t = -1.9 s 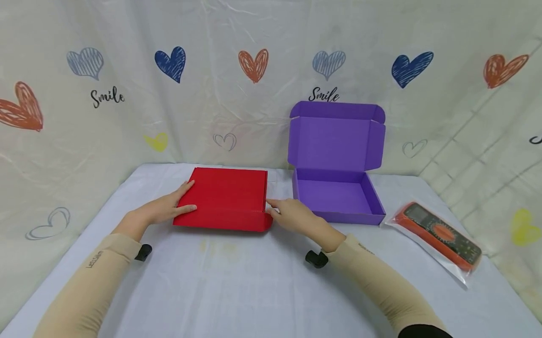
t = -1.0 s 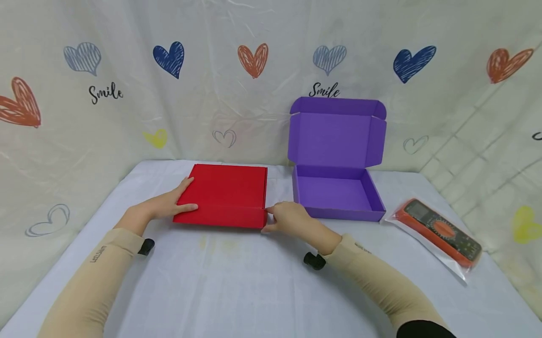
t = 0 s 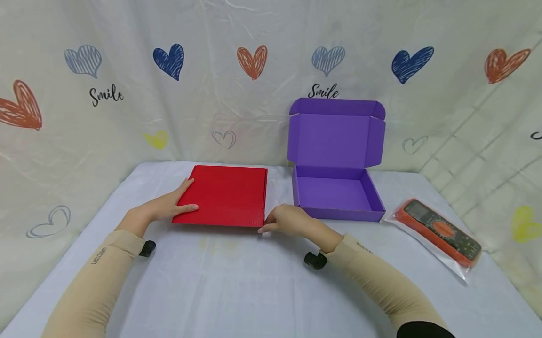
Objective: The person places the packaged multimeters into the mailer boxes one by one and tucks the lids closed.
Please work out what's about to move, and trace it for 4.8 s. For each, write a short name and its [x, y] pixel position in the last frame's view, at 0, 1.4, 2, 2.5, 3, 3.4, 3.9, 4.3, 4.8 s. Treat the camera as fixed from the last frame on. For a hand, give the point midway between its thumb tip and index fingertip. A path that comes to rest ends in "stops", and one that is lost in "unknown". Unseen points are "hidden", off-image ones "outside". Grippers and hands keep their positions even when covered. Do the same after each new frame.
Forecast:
right hand: [270, 235] [272, 227] [264, 202] [260, 200] [259, 203] [261, 203] stops

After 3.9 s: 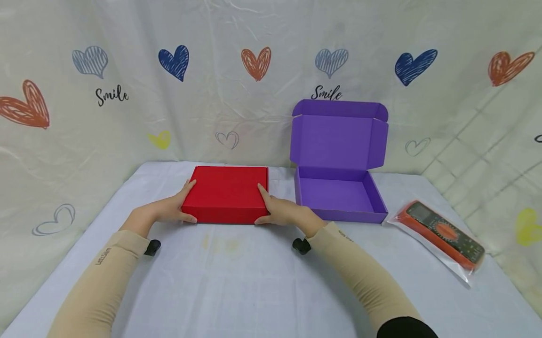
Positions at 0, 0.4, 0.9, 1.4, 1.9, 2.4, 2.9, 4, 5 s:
left hand: [203, 199] [201, 201] [200, 201] [201, 201] [200, 199] [202, 200] [202, 200] [201, 200] [214, 176]
right hand: [263, 203] [266, 203] [267, 204] [267, 204] [267, 204] [263, 205] [264, 205] [267, 204] [297, 201]

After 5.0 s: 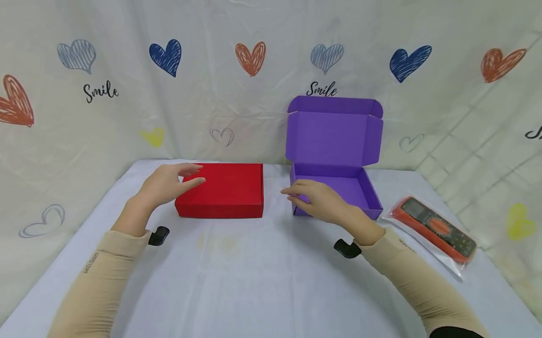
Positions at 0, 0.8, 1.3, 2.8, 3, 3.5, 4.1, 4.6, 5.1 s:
orange multimeter in plastic bag: [433, 231] [433, 231] [433, 231] [429, 228] [430, 228] [430, 228] [430, 224] [436, 214] [430, 199]
left hand: [209, 174] [265, 164] [291, 169] [310, 189] [309, 191] unknown
right hand: [294, 199] [372, 175] [407, 171] [422, 215] [422, 214] [422, 213] [425, 210] [430, 199] [421, 186]

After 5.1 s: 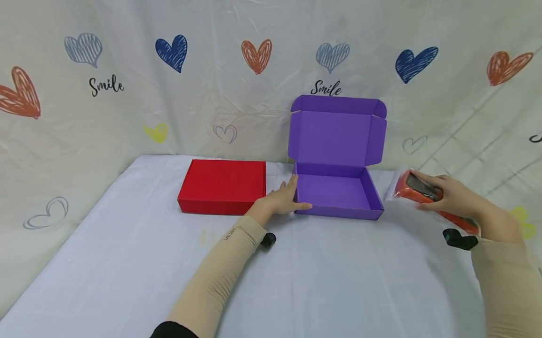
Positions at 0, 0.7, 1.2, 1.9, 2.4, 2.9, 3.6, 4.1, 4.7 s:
orange multimeter in plastic bag: [433, 201] [403, 187] [377, 176] [347, 174] [337, 176] [335, 180] [332, 186] [331, 189] [329, 190]
right hand: [424, 188] [393, 179] [367, 170] [337, 170] [327, 172] [327, 177] [323, 184] [323, 186] [319, 188]

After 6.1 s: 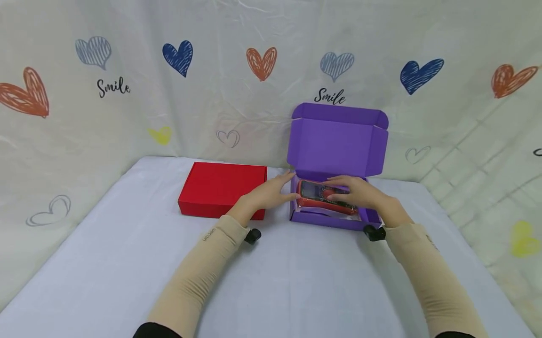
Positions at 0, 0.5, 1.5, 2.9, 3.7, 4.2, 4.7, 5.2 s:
purple mailer box: [336, 175] [336, 175] [336, 175] [339, 175] [340, 177] [340, 181] stops
left hand: [305, 184] [292, 159] [284, 150] [301, 156] [302, 163] [301, 167] stops
right hand: [333, 192] [356, 170] [400, 152] [392, 164] [390, 171] [387, 177] [384, 179] [383, 180]

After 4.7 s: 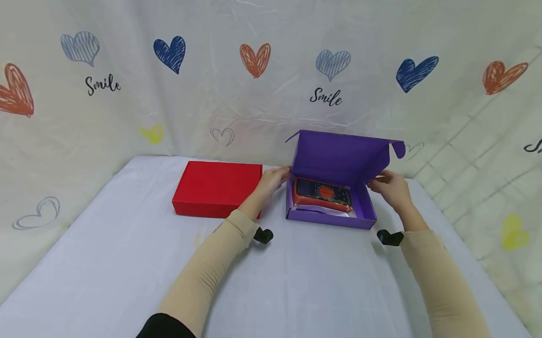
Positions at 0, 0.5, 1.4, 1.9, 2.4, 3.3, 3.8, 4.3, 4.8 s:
purple mailer box: [335, 180] [335, 183] [334, 194] [333, 197] [333, 198] [333, 198] [333, 199] [331, 195] [330, 194]
left hand: [297, 168] [296, 168] [294, 169] [300, 171] [302, 178] [303, 183] [304, 190] stops
right hand: [378, 177] [378, 178] [376, 187] [379, 187] [381, 189] unknown

